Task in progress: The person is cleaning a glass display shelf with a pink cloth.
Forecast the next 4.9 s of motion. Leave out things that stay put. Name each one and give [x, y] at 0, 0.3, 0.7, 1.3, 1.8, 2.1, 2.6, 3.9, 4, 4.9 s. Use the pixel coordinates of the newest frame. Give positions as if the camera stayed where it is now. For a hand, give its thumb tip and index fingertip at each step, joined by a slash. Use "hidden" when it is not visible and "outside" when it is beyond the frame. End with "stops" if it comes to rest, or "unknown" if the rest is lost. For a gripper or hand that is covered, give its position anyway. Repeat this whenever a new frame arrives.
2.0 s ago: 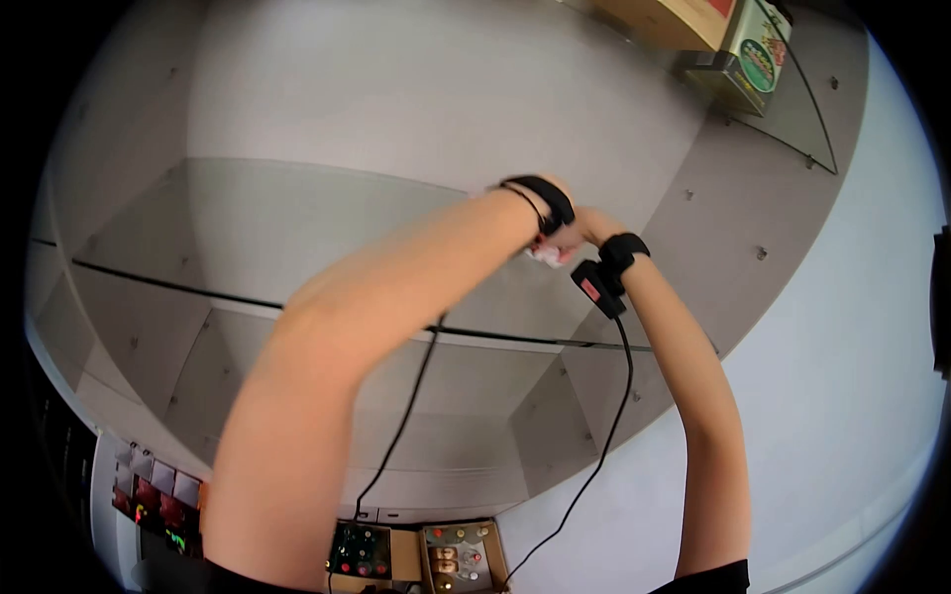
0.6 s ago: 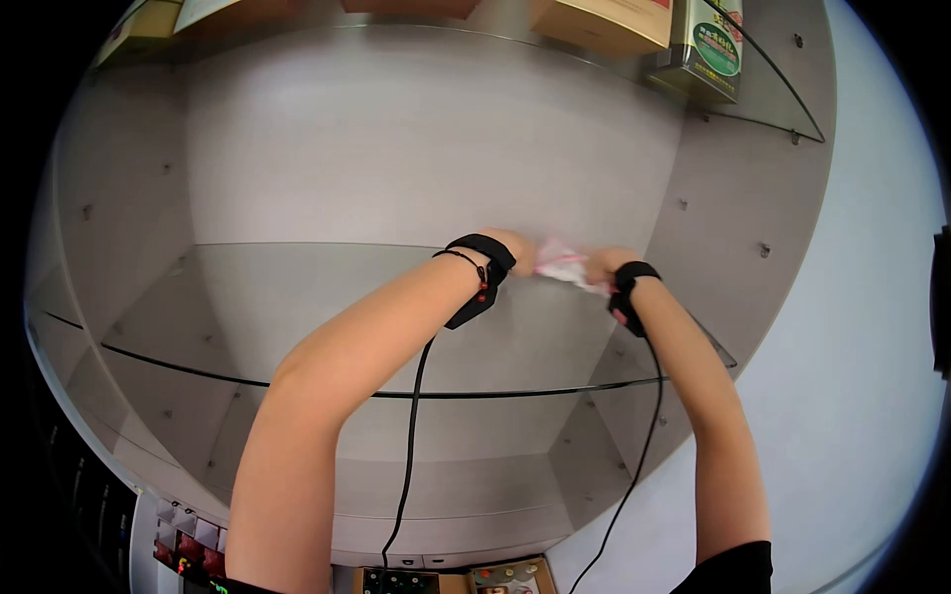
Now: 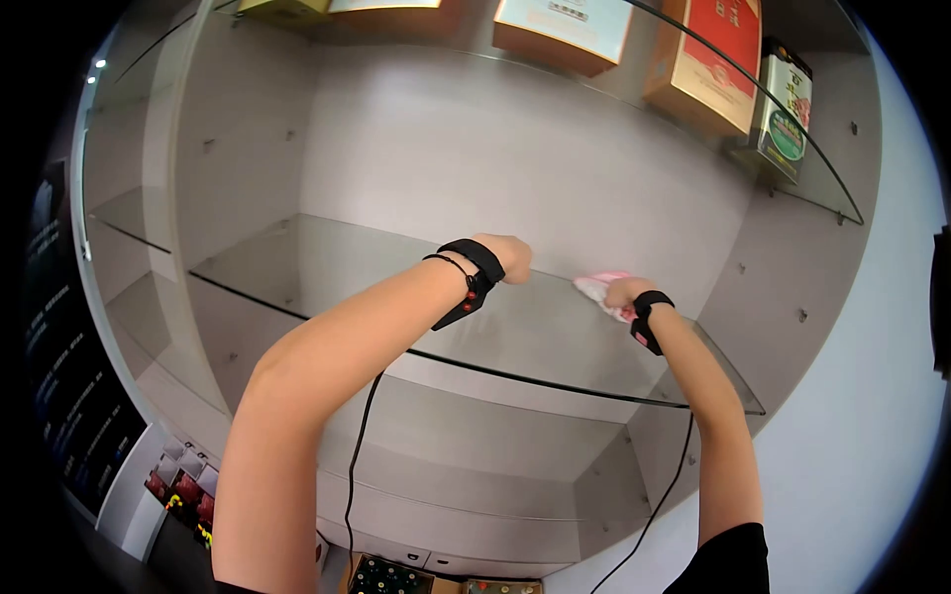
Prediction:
pink and white cloth: [602, 290] [469, 288] [379, 283] [519, 314] [462, 315] [402, 300] [481, 338] [518, 302] [523, 303] [500, 286]
left hand: [517, 269]/[503, 266] [434, 284]/[430, 273] [347, 301]/[362, 292] [496, 341]/[499, 329] [441, 328]/[445, 322] [385, 317]/[379, 317] [460, 352]/[448, 347] [499, 298]/[492, 289] [503, 294]/[495, 286] [489, 281]/[470, 270]
right hand: [613, 301]/[617, 302] [472, 289]/[481, 295] [395, 299]/[405, 300] [529, 341]/[550, 346] [455, 340]/[469, 344] [386, 333]/[413, 342] [496, 364]/[511, 365] [514, 305]/[524, 305] [519, 303]/[528, 302] [508, 292]/[520, 293]

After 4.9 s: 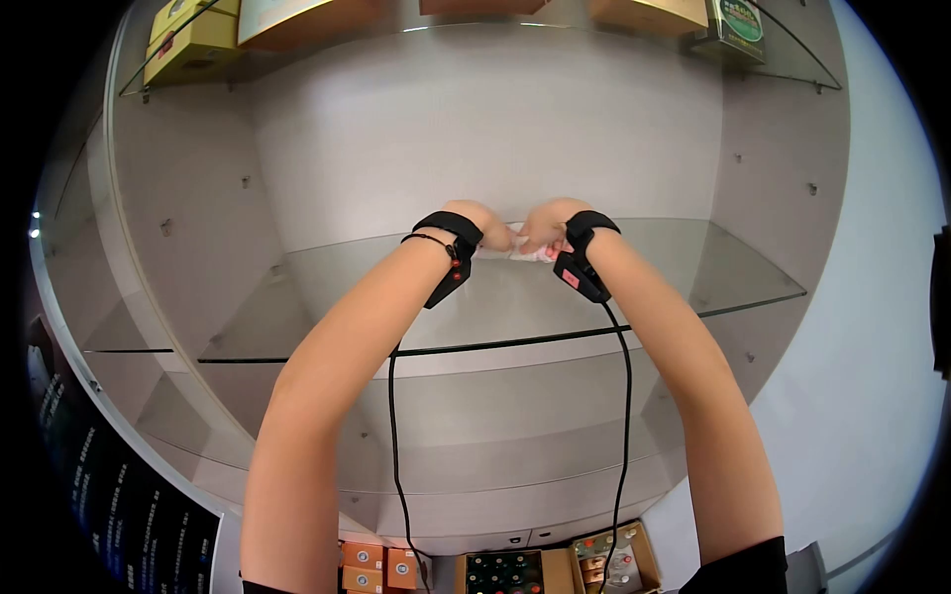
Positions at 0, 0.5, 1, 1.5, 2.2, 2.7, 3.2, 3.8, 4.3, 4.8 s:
pink and white cloth: [519, 245] [486, 233] [381, 245] [391, 260] [385, 227] [364, 243] [390, 252] [335, 272] [354, 272] [390, 270]
left hand: [507, 244]/[482, 240] [459, 238]/[453, 233] [367, 264]/[363, 256] [371, 258]/[366, 254] [378, 248]/[382, 245] [355, 264]/[352, 263] [376, 276]/[376, 274] [331, 295]/[332, 289] [344, 290]/[347, 285] [365, 267]/[359, 259]
right hand: [528, 249]/[540, 246] [511, 242]/[519, 233] [383, 254]/[389, 253] [394, 256]/[398, 255] [386, 242]/[400, 238] [363, 260]/[377, 255] [400, 272]/[412, 270] [349, 293]/[359, 290] [369, 287]/[381, 288] [373, 268]/[387, 264]

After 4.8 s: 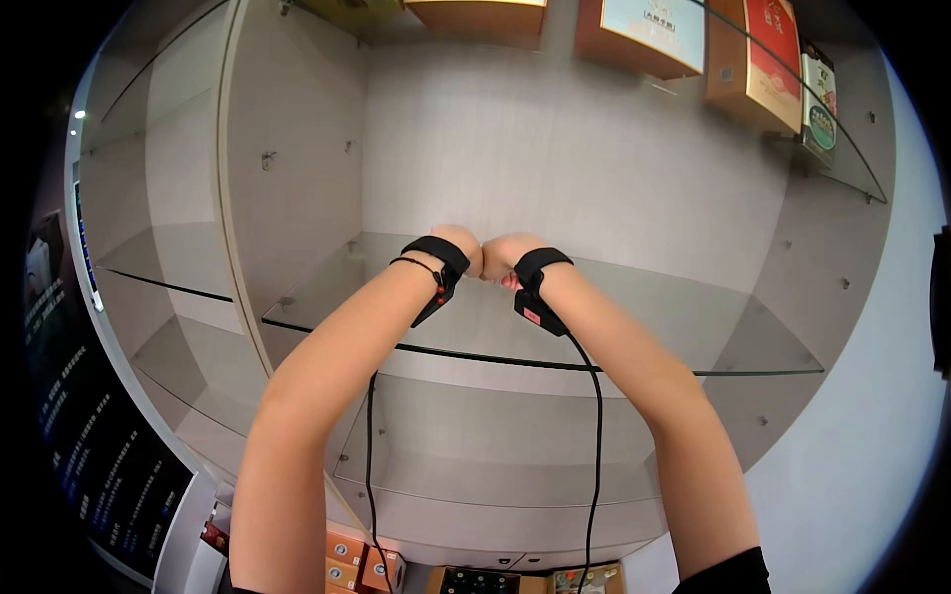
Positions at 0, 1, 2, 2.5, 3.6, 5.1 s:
pink and white cloth: [501, 278] [481, 242] [472, 273] [491, 299] [453, 301] [323, 284]
left hand: [474, 269]/[463, 259] [470, 256]/[460, 254] [453, 270]/[446, 264] [446, 282]/[439, 277] [440, 313]/[420, 310] [323, 303]/[312, 302]
right hand: [488, 272]/[503, 271] [486, 256]/[499, 259] [484, 270]/[490, 271] [486, 287]/[492, 291] [488, 321]/[483, 324] [348, 317]/[349, 310]

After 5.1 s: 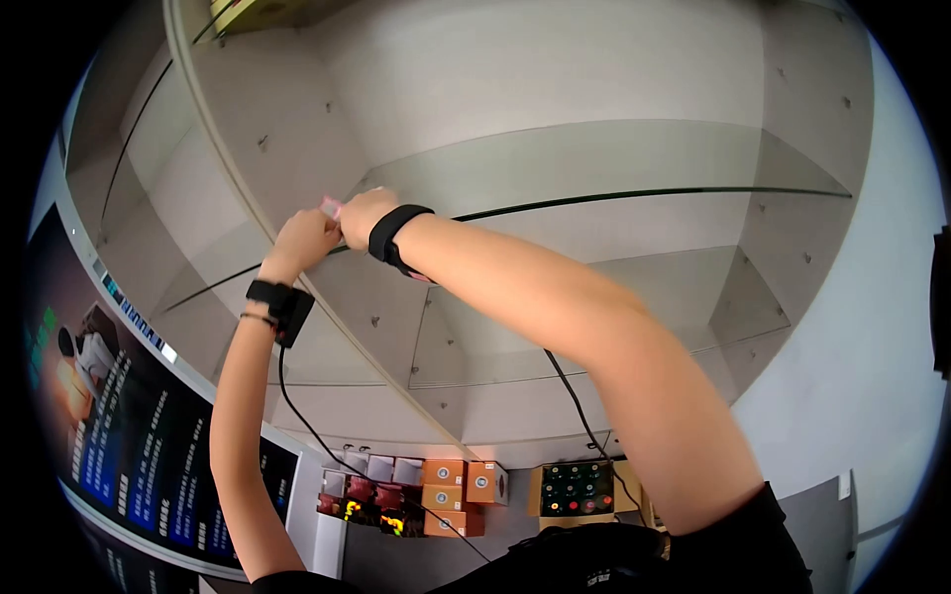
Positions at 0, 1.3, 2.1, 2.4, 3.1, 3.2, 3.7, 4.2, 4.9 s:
pink and white cloth: [333, 212] [390, 207] [479, 331] [488, 345] [463, 358] [452, 358] [423, 346] [435, 303] [440, 281]
left hand: [337, 226]/[330, 230] [382, 234]/[386, 226] [463, 309]/[460, 307] [494, 363]/[492, 358] [478, 373]/[475, 371] [467, 373]/[464, 373] [427, 364]/[426, 367] [441, 316]/[438, 316] [440, 282]/[442, 284]
right hand: [360, 229]/[361, 225] [426, 239]/[423, 236] [491, 308]/[481, 301] [525, 362]/[510, 354] [493, 373]/[486, 368] [483, 373]/[475, 369] [439, 364]/[438, 362] [447, 319]/[449, 317] [448, 289]/[450, 286]

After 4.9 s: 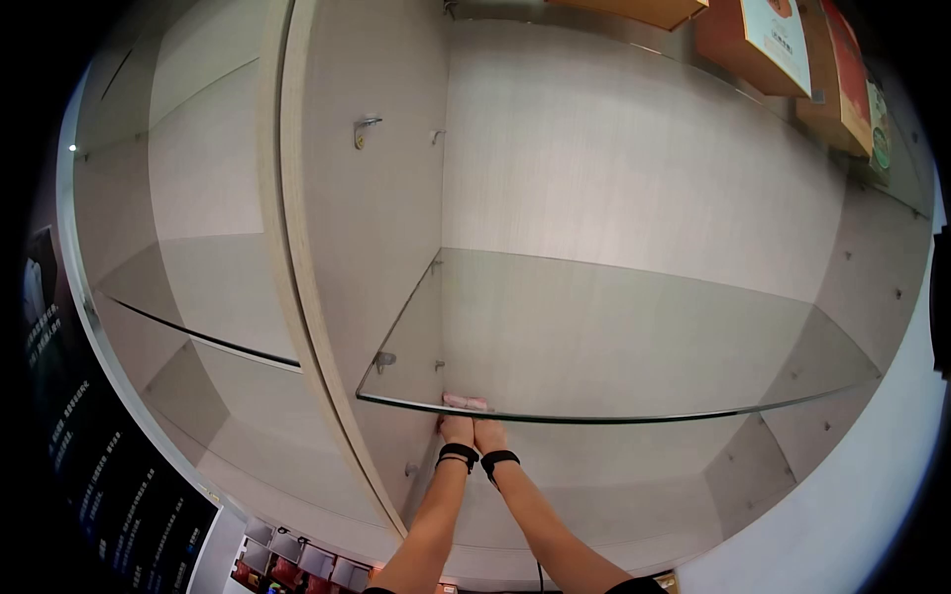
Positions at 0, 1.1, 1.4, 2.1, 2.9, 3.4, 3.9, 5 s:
pink and white cloth: [464, 405] [451, 502] [452, 480] [453, 490] [462, 478] [468, 433] [478, 408] [480, 501]
left hand: [462, 406]/[461, 406] [461, 529]/[457, 525] [458, 498]/[456, 498] [465, 512]/[464, 510] [476, 500]/[472, 498] [474, 445]/[461, 436] [479, 414]/[474, 416] [486, 517]/[482, 513]
right hand: [475, 421]/[477, 416] [472, 534]/[472, 528] [473, 507]/[472, 503] [480, 521]/[468, 503] [489, 507]/[477, 498] [485, 452]/[476, 443] [493, 420]/[493, 420] [499, 521]/[493, 513]

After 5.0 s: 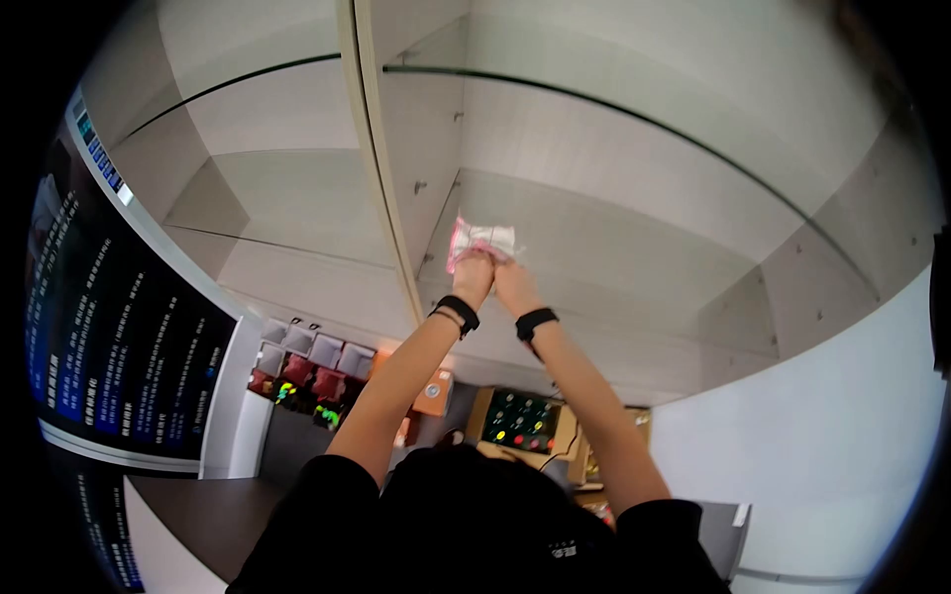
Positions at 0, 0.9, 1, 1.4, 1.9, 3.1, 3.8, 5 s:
pink and white cloth: [481, 242] [486, 235] [486, 237] [487, 247] [497, 223] [499, 216] [501, 209] [507, 183]
left hand: [485, 260]/[481, 258] [486, 250]/[480, 234] [486, 256]/[479, 238] [490, 269]/[483, 244] [496, 242]/[488, 220] [498, 237]/[490, 217] [498, 232]/[495, 203] [500, 194]/[499, 179]
right hand: [496, 262]/[492, 255] [501, 254]/[500, 246] [501, 260]/[498, 250] [506, 268]/[498, 253] [505, 236]/[504, 228] [509, 232]/[506, 225] [512, 224]/[506, 206] [518, 195]/[518, 196]

